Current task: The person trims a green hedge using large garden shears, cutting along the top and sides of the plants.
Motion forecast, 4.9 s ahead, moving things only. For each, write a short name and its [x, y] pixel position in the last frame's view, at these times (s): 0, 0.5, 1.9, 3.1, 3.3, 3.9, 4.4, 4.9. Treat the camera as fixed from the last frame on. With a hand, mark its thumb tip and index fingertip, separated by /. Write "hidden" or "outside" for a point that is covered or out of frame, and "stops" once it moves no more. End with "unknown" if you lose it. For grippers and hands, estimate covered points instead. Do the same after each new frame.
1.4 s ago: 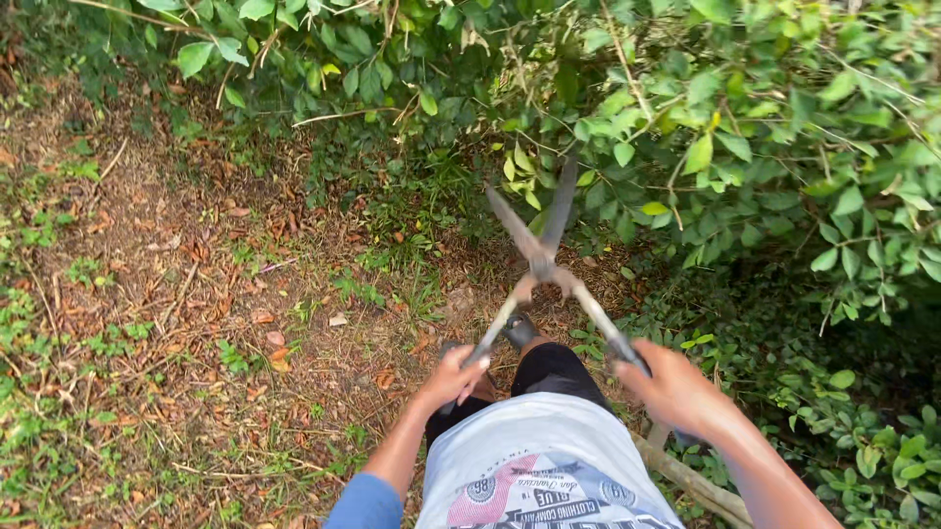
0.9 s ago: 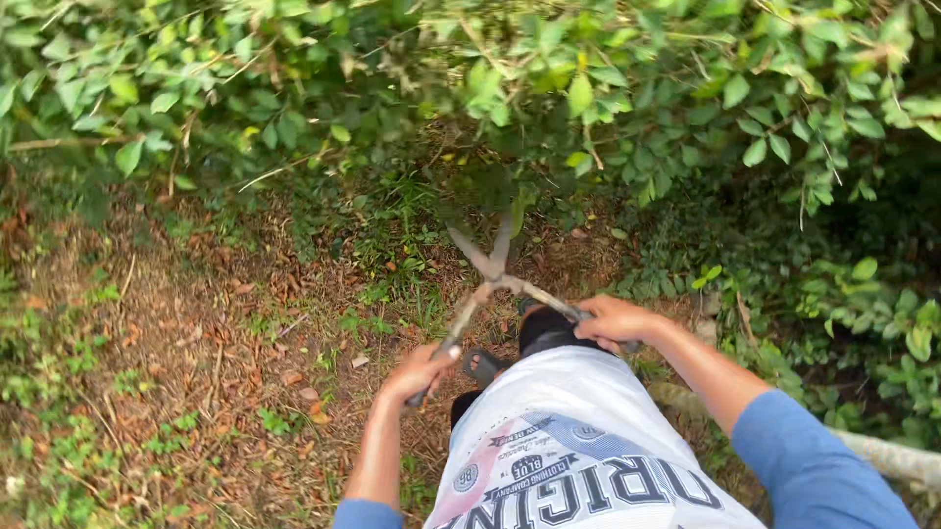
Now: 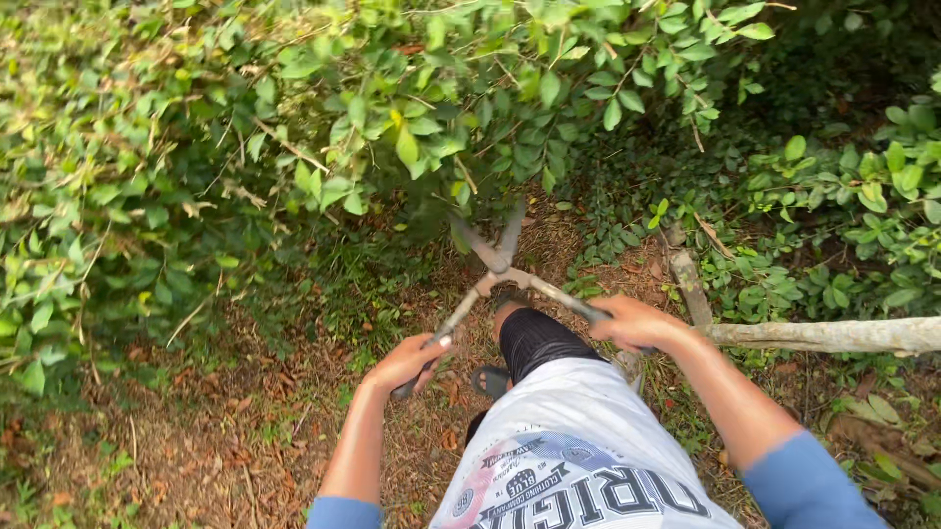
large metal garden shears with dark grips: [500, 267] [541, 175] [576, 250] [668, 189] [701, 146] [664, 215] [630, 176] [622, 157]
left hand: [448, 343]/[439, 363] [539, 256]/[506, 242] [527, 318]/[510, 307] [590, 265]/[585, 263] [615, 212]/[605, 217] [617, 293]/[609, 274] [597, 240]/[594, 252] [580, 221]/[575, 230]
right hand: [596, 332]/[593, 307] [562, 253]/[575, 235] [638, 320]/[645, 307] [747, 269]/[750, 283] [794, 199]/[803, 222] [718, 302]/[731, 305] [686, 212]/[691, 219] [691, 178]/[694, 182]

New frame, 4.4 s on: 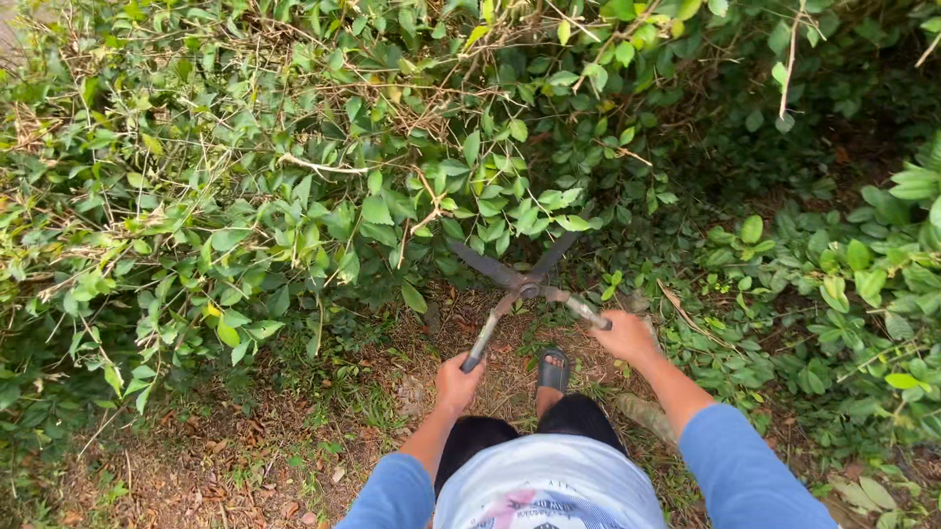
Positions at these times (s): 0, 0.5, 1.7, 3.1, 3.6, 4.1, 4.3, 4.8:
large metal garden shears with dark grips: [529, 288] [519, 270] [434, 256] [286, 295] [239, 311] [237, 329] [221, 339] [109, 320]
left hand: [486, 361]/[481, 374] [471, 338]/[464, 350] [426, 340]/[428, 336] [401, 348]/[398, 360] [356, 356]/[359, 375] [353, 372]/[358, 387] [352, 371]/[353, 391] [203, 444]/[225, 436]
right hand: [588, 328]/[597, 335] [588, 298]/[598, 296] [531, 263]/[543, 260] [373, 380]/[390, 369] [340, 359]/[362, 341] [332, 369]/[362, 340] [341, 375]/[351, 353] [273, 358]/[286, 354]

